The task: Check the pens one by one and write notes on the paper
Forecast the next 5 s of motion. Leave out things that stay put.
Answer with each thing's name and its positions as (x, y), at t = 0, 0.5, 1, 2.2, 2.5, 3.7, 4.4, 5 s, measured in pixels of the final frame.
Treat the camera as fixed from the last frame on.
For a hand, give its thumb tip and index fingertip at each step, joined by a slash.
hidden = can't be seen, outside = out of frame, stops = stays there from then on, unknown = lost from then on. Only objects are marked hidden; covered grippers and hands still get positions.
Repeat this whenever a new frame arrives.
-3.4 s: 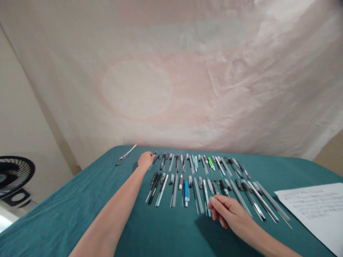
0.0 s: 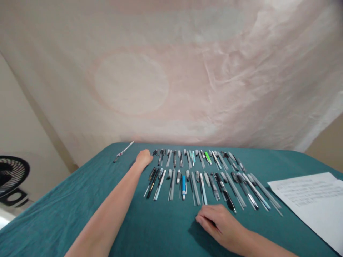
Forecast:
clear pen with black grip: (153, 154) (150, 157) (189, 159) (221, 176) (222, 177) (216, 184) (212, 207) (219, 213)
left hand: (152, 157)/(151, 154) (151, 157)/(149, 155) (184, 167)/(185, 165) (211, 187)/(212, 185) (212, 189)/(214, 187) (196, 169)/(196, 169) (158, 153)/(157, 150) (177, 155)/(177, 153)
right hand: (199, 218)/(202, 228) (199, 219)/(203, 229) (204, 203)/(201, 204) (254, 156)/(245, 160) (254, 156)/(247, 160) (220, 181)/(215, 183) (208, 203)/(209, 211) (210, 201)/(208, 208)

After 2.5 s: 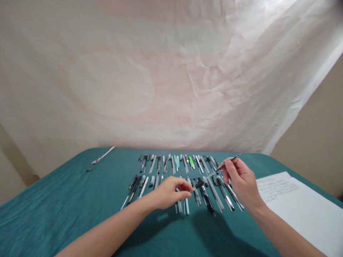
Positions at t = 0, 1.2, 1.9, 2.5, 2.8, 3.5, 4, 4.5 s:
clear pen with black grip: (199, 183) (193, 192) (190, 215) (195, 221) (199, 222) (198, 209) (197, 209) (194, 203)
left hand: (192, 196)/(194, 193) (177, 176)/(178, 176) (141, 160)/(140, 157) (159, 161)/(159, 159) (184, 180)/(182, 179) (183, 184)/(181, 181) (188, 189)/(185, 186) (187, 190)/(184, 187)
right hand: (228, 161)/(223, 165) (199, 187)/(196, 189) (187, 210)/(189, 220) (189, 208)/(187, 216) (191, 208)/(189, 213) (191, 204)/(191, 213) (190, 205)/(193, 215) (191, 202)/(193, 206)

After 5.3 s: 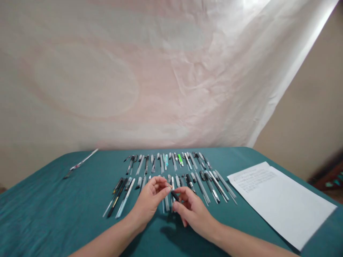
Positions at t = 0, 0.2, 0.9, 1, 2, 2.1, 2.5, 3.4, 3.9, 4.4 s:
clear pen with black grip: (177, 199) (177, 197) (177, 197) (177, 197) (255, 202) (257, 206) (241, 203) (264, 186) (265, 190) (269, 188)
white paper with handwritten notes: (280, 201) (280, 201) (280, 201) (280, 201) (277, 191) (278, 191) (272, 193) (257, 211) (259, 208) (259, 208)
left hand: (170, 188)/(167, 182) (170, 187)/(167, 182) (171, 186)/(168, 180) (171, 187)/(169, 181) (184, 215)/(187, 212) (185, 219)/(188, 215) (187, 236)/(194, 231) outside/(246, 233) (239, 256)/(245, 233) (233, 236)/(241, 228)
right hand: (175, 202)/(175, 198) (178, 198)/(177, 203) (178, 199)/(177, 200) (178, 200)/(178, 201) (261, 208)/(250, 198) (267, 211)/(253, 200) (250, 203)/(239, 197) (245, 181)/(244, 184) (245, 186)/(248, 189) (248, 185)/(250, 189)

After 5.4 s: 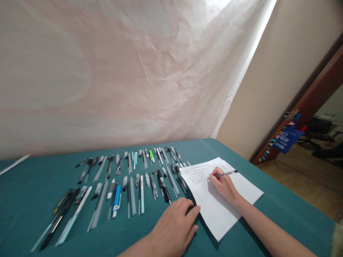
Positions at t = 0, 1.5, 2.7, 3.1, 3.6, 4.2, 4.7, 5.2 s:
clear pen with black grip: (224, 174) (224, 174) (205, 189) (164, 198) (158, 207) (145, 216) stops
small pen cap: (81, 163) (81, 163) (81, 163) (90, 167) (104, 172) (128, 181) (134, 184) (136, 188)
right hand: (212, 176)/(213, 180) (213, 176)/(214, 179) (200, 182)/(200, 176) (164, 188)/(162, 185) (154, 201)/(153, 203) (159, 214)/(145, 207) (156, 214)/(143, 207) (153, 218)/(144, 215)

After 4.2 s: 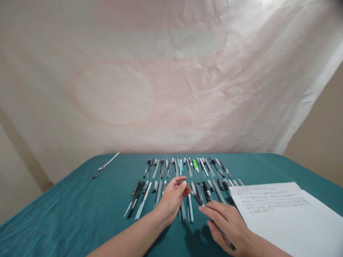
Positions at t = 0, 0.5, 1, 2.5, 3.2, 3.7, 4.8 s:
clear pen with black grip: (211, 218) (209, 216) (212, 216) (211, 164) (226, 165) stops
small pen cap: (182, 181) (188, 186) (191, 190) (209, 154) (223, 157) stops
left hand: (187, 182)/(186, 178) (191, 188)/(191, 184) (192, 190)/(192, 185) (189, 193)/(190, 186) (188, 190)/(193, 191) (153, 164)/(153, 162) (150, 163)/(148, 160)
right hand: (214, 223)/(201, 210) (212, 222)/(199, 210) (208, 225)/(198, 218) (225, 173)/(226, 179) (232, 169)/(238, 172) (241, 177)/(243, 182) (227, 173)/(226, 172)

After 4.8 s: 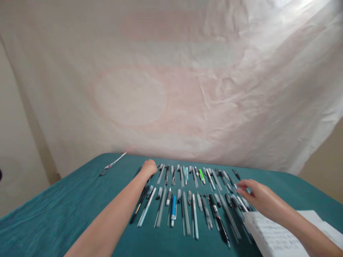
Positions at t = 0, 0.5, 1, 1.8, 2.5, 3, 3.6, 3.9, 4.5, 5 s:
clear pen with black grip: hidden hidden hidden (206, 203) (208, 227) (212, 231) (199, 218) (201, 212) stops
thin pen refill: hidden hidden hidden (210, 198) (235, 189) (232, 196) (204, 215) hidden hidden hidden
left hand: (156, 166)/(154, 164) (154, 166)/(152, 163) (153, 167)/(150, 164) (210, 203)/(216, 200) (215, 219)/(221, 217) (220, 227)/(225, 223) (203, 207)/(204, 202) (208, 212)/(208, 209) (211, 215)/(212, 213) (211, 214)/(213, 216)
right hand: (239, 189)/(237, 187) (238, 194)/(236, 193) (239, 191)/(236, 194) (214, 201)/(209, 199) (249, 176)/(245, 179) (239, 181)/(236, 186) (210, 227)/(204, 228) (209, 231)/(200, 226) (209, 227)/(203, 228) (211, 232)/(204, 232)

